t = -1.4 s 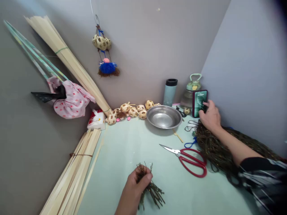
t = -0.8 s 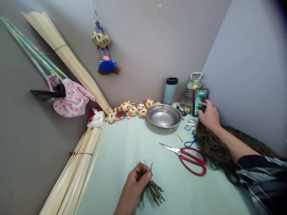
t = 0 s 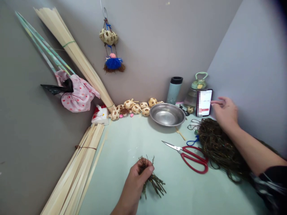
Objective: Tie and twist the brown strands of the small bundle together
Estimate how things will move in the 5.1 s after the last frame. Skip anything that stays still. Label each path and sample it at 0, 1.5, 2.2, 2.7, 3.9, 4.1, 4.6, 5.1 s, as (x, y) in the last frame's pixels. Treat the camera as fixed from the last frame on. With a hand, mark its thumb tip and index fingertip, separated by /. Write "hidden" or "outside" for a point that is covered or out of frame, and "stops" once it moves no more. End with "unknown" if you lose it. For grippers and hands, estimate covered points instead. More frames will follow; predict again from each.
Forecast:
left hand: (153, 165)/(151, 167) (153, 165)/(152, 167) (158, 171)/(154, 169) (157, 169)/(154, 171) (156, 170)/(153, 169) (160, 174)/(156, 171) (157, 173)/(154, 170) (156, 171)/(153, 169)
right hand: (213, 105)/(215, 97) (155, 177)/(160, 183) (160, 174)/(159, 177) (160, 174)/(161, 179) (158, 171)/(159, 175) (160, 171)/(160, 175) (158, 170)/(159, 174) (162, 158)/(162, 162)

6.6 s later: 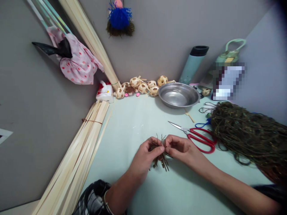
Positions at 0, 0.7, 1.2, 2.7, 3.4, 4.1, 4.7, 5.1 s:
left hand: (165, 145)/(160, 146) (166, 146)/(162, 146) (160, 140)/(157, 143) (163, 146)/(160, 147) (160, 143)/(157, 146) (160, 141)/(157, 144) (161, 143)/(160, 140) (163, 144)/(159, 146)

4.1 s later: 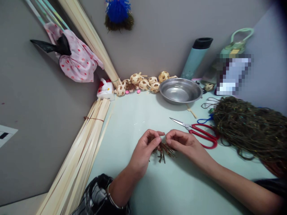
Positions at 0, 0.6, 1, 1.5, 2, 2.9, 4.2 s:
left hand: (161, 137)/(158, 140) (162, 139)/(161, 136) (164, 140)/(161, 142) (169, 144)/(164, 145) (164, 143)/(162, 144) (162, 141)/(159, 141) (163, 139)/(160, 142)
right hand: (165, 139)/(168, 144) (165, 140)/(166, 146) (164, 141)/(166, 146) (165, 140)/(171, 150) (165, 140)/(166, 142) (165, 143)/(166, 141) (164, 144)/(167, 139)

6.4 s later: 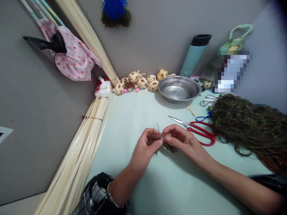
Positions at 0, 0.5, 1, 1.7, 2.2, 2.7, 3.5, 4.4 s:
left hand: (163, 139)/(159, 135) (141, 127)/(141, 125) (160, 136)/(158, 138) (161, 137)/(159, 141) (158, 135)/(158, 139) (163, 139)/(162, 141) (164, 140)/(161, 142) (161, 138)/(160, 140)
right hand: (164, 137)/(163, 135) (164, 137)/(165, 140) (163, 138)/(163, 143) (163, 138)/(163, 141) (166, 135)/(165, 142) (164, 137)/(166, 143) (162, 140)/(165, 143) (163, 139)/(164, 140)

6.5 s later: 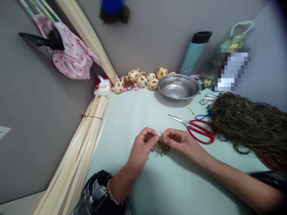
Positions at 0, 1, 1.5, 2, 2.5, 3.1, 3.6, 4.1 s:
right hand: (161, 138)/(165, 143) (163, 136)/(163, 139) (164, 134)/(162, 135) (162, 136)/(164, 142) (161, 138)/(163, 142) (163, 142)/(166, 144) (163, 139)/(167, 142) (164, 134)/(164, 138)

